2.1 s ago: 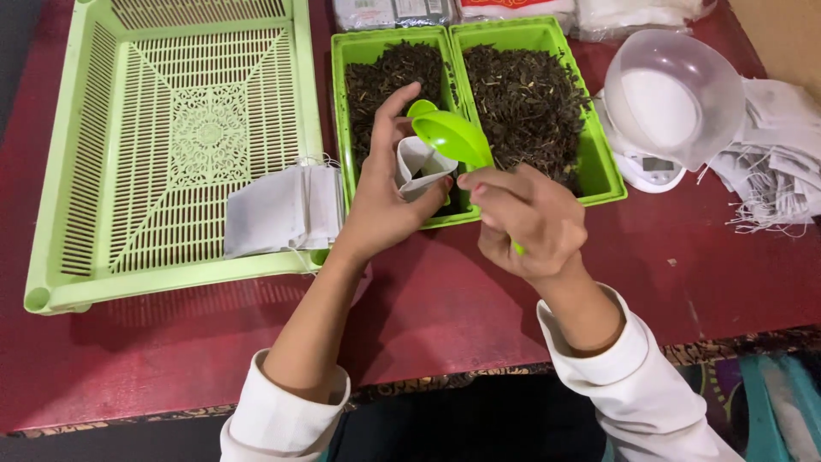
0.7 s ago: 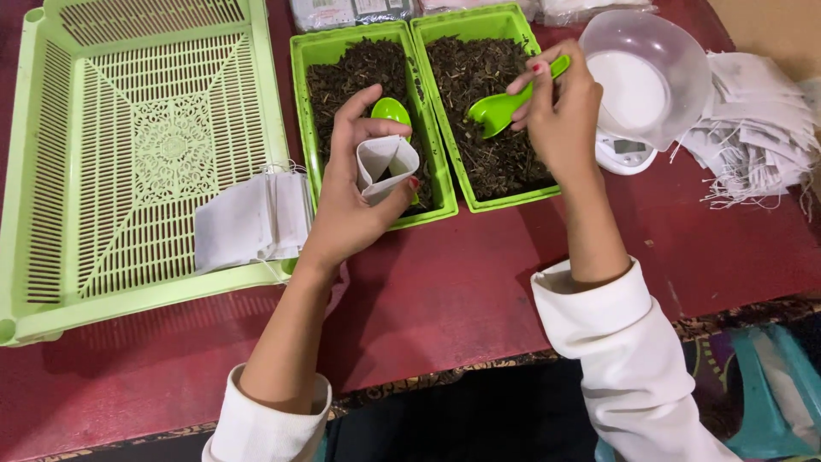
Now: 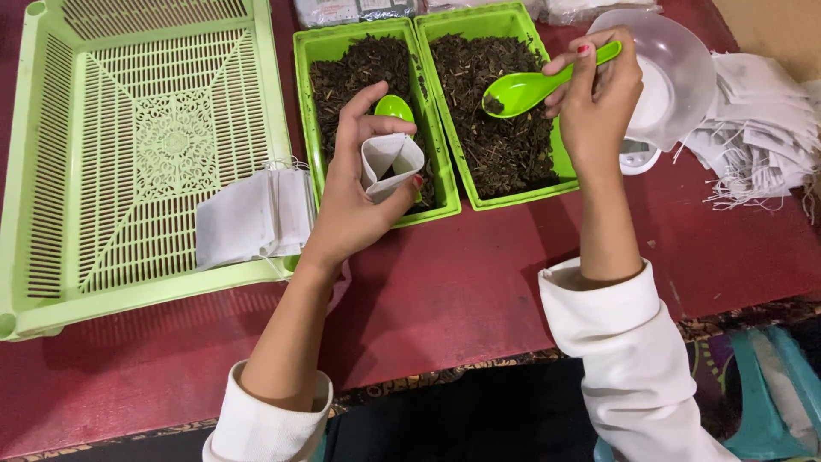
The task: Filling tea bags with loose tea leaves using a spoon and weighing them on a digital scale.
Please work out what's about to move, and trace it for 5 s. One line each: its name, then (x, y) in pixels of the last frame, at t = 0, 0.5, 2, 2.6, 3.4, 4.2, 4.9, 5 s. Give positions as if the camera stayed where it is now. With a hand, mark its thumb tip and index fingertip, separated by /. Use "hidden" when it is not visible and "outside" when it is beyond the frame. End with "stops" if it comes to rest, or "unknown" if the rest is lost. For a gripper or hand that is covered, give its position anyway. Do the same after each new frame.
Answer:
green plastic spoon: (546, 85) (551, 111) (551, 88) (542, 97) (530, 100) (546, 79) (522, 77) (518, 65)
right hand: (588, 41)/(580, 49) (596, 63)/(585, 58) (590, 39)/(579, 27) (581, 52)/(568, 45) (564, 54)/(551, 46) (579, 44)/(569, 25) (540, 63)/(529, 44) (544, 66)/(525, 42)

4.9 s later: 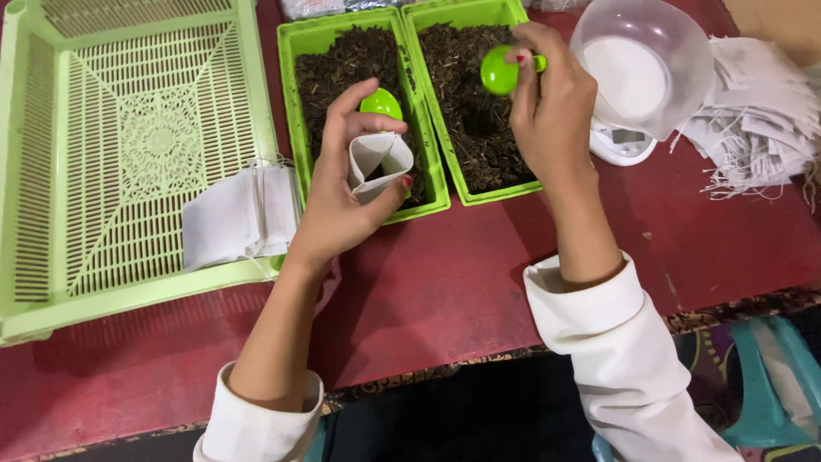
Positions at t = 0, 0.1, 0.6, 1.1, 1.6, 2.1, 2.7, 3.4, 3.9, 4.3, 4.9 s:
green plastic spoon: (509, 67) (506, 54) (520, 77) (492, 126) (500, 106) (486, 127) (513, 109) (486, 110) (379, 153) (414, 138) (510, 104)
white tea bag: (380, 164) (377, 166) (380, 167) (381, 167) (380, 166) (380, 167) (379, 167) (386, 169) (384, 170) (374, 159) (332, 169)
left hand: (405, 177)/(372, 88) (405, 178)/(373, 89) (407, 178)/(374, 89) (406, 178)/(377, 89) (407, 180)/(376, 90) (404, 180)/(373, 90) (404, 181)/(374, 90) (408, 188)/(399, 106) (407, 189)/(399, 105) (386, 182)/(377, 97) (314, 185)/(367, 99)
right hand: (527, 52)/(516, 32) (532, 55)/(511, 30) (536, 52)/(523, 57) (482, 89)/(489, 101) (502, 72)/(506, 81) (486, 84)/(494, 100) (535, 49)/(527, 76) (584, 39)/(564, 51) (481, 146)/(471, 134) (516, 174)/(502, 137) (561, 62)/(554, 70)

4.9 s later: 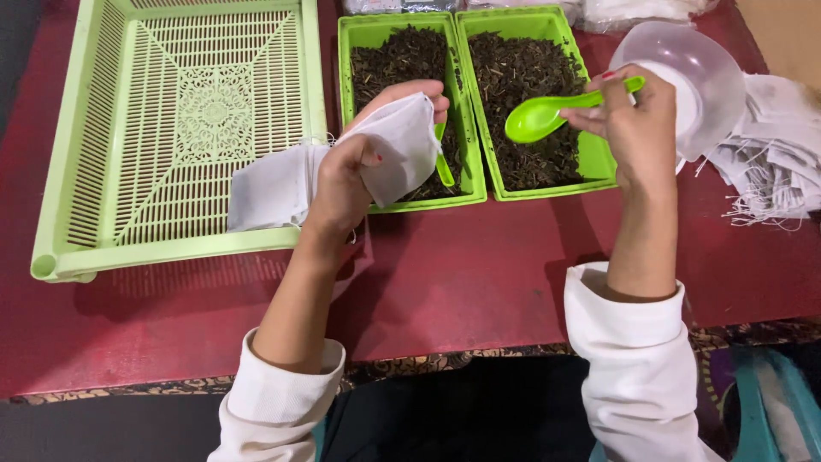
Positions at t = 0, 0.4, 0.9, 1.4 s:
green plastic spoon: (564, 107) (576, 141) stops
white tea bag: (395, 148) (393, 152) (470, 122) (704, 56)
left hand: (379, 159)/(435, 87) (383, 154)/(431, 98) (444, 140)/(425, 71) (431, 133)/(422, 91)
right hand: (607, 77)/(601, 84) (576, 82)/(596, 76) (482, 139)/(490, 120) (698, 75)/(716, 89)

